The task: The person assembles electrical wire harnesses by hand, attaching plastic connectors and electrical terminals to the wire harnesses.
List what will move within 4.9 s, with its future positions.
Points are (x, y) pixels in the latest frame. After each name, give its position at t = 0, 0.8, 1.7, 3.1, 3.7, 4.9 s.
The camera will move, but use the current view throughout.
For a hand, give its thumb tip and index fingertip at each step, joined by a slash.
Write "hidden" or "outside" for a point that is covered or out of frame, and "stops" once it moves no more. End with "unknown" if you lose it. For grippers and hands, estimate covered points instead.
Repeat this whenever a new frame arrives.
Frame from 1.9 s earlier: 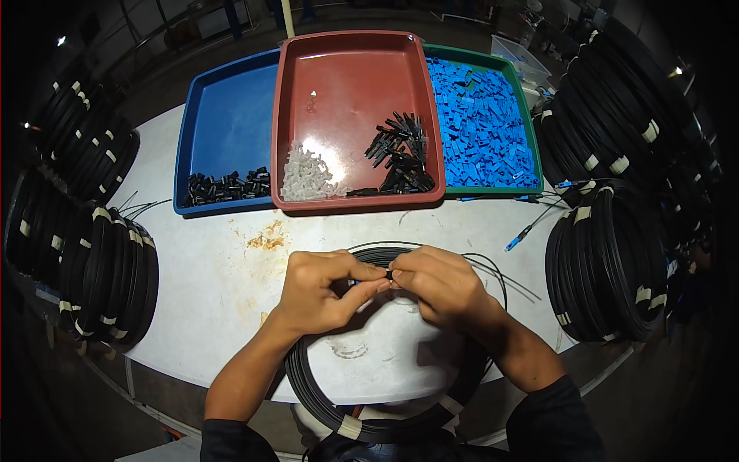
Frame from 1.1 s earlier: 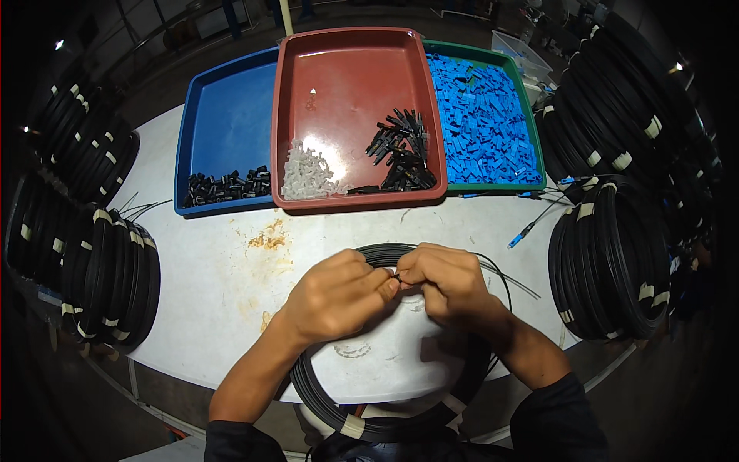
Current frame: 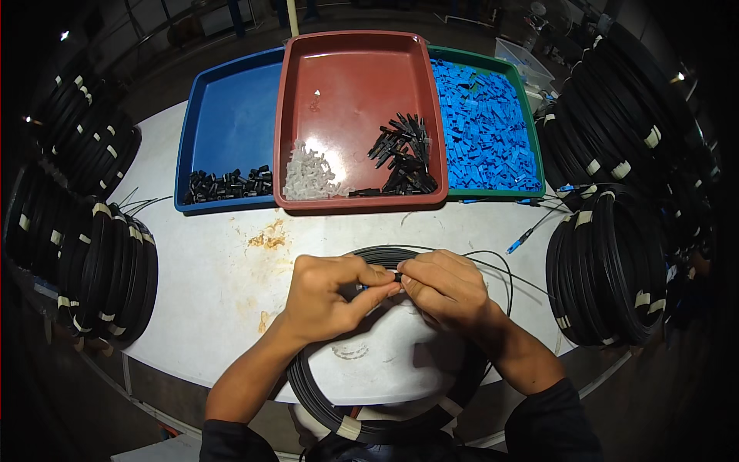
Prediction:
left hand: (383, 291)/(381, 282) (382, 282)/(377, 238) (384, 279)/(372, 249) (382, 283)/(379, 234) (384, 283)/(371, 215) (382, 284)/(385, 270)
right hand: (409, 285)/(416, 286) (420, 274)/(414, 272) (427, 265)/(419, 267) (419, 274)/(414, 274) (419, 267)/(417, 273) (412, 282)/(412, 280)

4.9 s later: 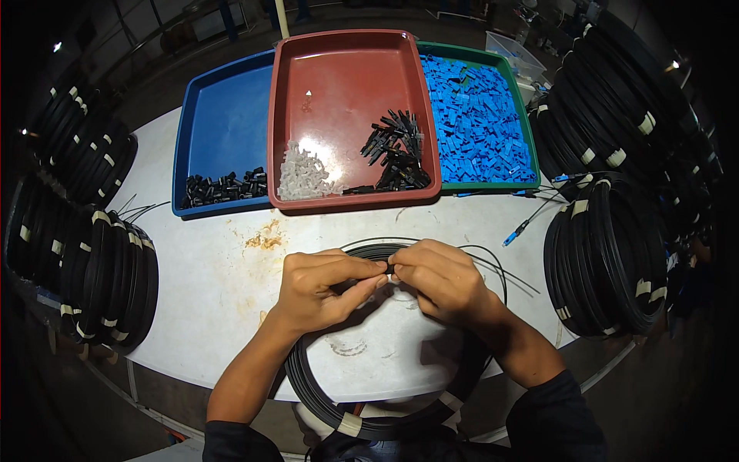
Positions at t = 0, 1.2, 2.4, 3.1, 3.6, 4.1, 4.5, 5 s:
coil of black cable: (386, 342) (387, 342) (415, 370) (335, 328) (335, 339) (347, 346) (345, 351) (353, 340)
blue cable connector: (381, 271) (389, 235) hidden (394, 209) (424, 216) (456, 224) (483, 231) (483, 231)
left hand: (377, 279)/(380, 266) (353, 290)/(336, 234) outside (254, 361)/(229, 313) (268, 367)/(244, 339) (287, 377)/(259, 363) (289, 370)/(237, 343) (278, 364)/(262, 324)
right hand: (408, 276)/(407, 274) (413, 242)/(409, 231) (559, 264)/(550, 251) (469, 222)/(467, 212) (444, 252)/(453, 251) (471, 219)/(455, 218) (513, 115)/(513, 109) (310, 159)/(314, 158)

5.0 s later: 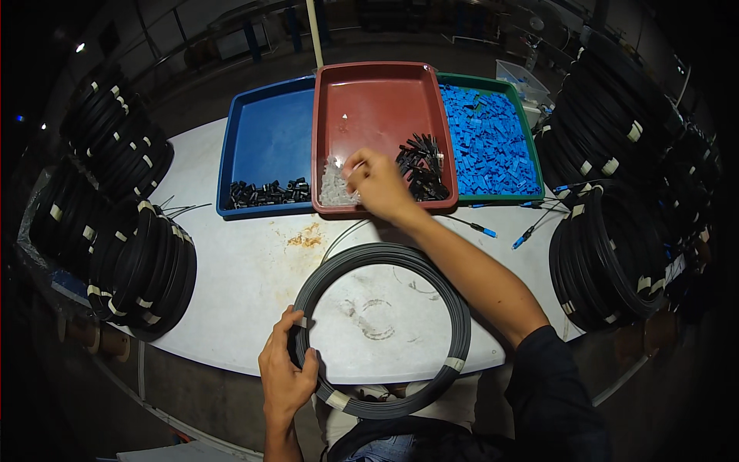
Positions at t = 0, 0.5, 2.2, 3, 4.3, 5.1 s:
coil of black cable: (380, 330) (387, 334) (400, 331) (401, 330) (408, 336) (407, 333)
small black connector cap: hidden hidden hidden hidden (366, 200) (398, 231)
left hand: (308, 352)/(297, 313) (314, 338)/(312, 305) (237, 205)/(237, 195) (245, 194)/(255, 184) (365, 208)/(362, 194) (393, 236)/(394, 226)
right hand: (348, 171)/(350, 171) (366, 228)/(367, 224) (401, 241)/(406, 241) (402, 246)/(405, 245) (433, 216)/(435, 218) (431, 236)/(435, 236)

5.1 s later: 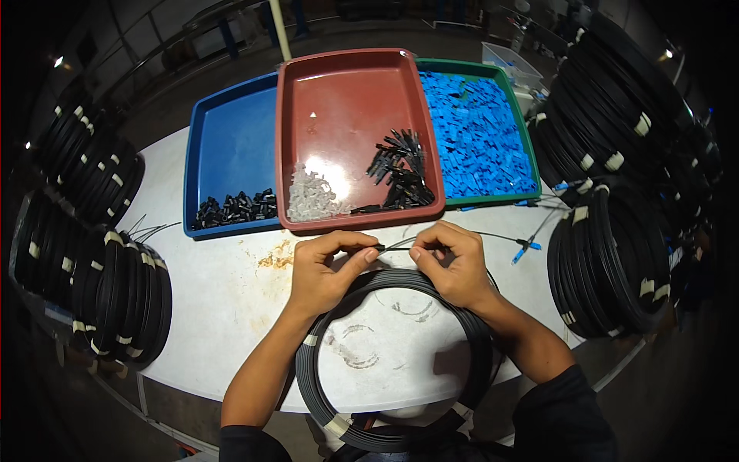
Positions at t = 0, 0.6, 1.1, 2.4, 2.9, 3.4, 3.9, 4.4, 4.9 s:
small black connector cap: (379, 248) (230, 212) hidden hidden hidden hidden hidden hidden hidden
small black connector cap: hidden hidden hidden hidden hidden hidden (213, 190) (267, 192) (353, 241)
left hand: (374, 254)/(374, 243) (224, 218)/(223, 209) (200, 238)/(211, 229) (216, 168)/(228, 153) (215, 214)/(217, 207) (236, 208)/(233, 199) (222, 193)/(208, 202) (259, 187)/(252, 173) (358, 249)/(345, 235)
right hand: (416, 252)/(421, 251) (426, 251)/(431, 251) (436, 255)/(441, 253) (432, 258)/(436, 255) (431, 256)/(436, 255) (430, 257)/(435, 254) (428, 257)/(431, 256) (413, 253)/(415, 251) (413, 248)/(417, 249)

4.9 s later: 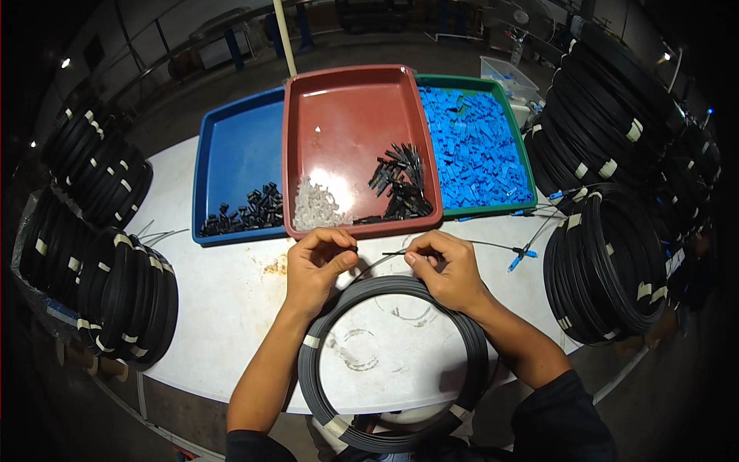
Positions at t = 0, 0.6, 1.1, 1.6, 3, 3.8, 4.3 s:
small black connector cap: (352, 249) (372, 269) (374, 273) (379, 275) (391, 285) hidden hidden
left hand: (358, 257)/(346, 244) (377, 280)/(362, 267) (377, 281)/(363, 272) (378, 282)/(367, 274) (384, 289)/(383, 283) (376, 275)/(375, 263) (367, 197)/(371, 184)
right hand: (409, 256)/(414, 256) (413, 267)/(414, 265) (411, 271)/(414, 269) (406, 274)/(408, 271) (397, 291)/(394, 280) (396, 283)/(395, 276) (399, 295)/(395, 283)

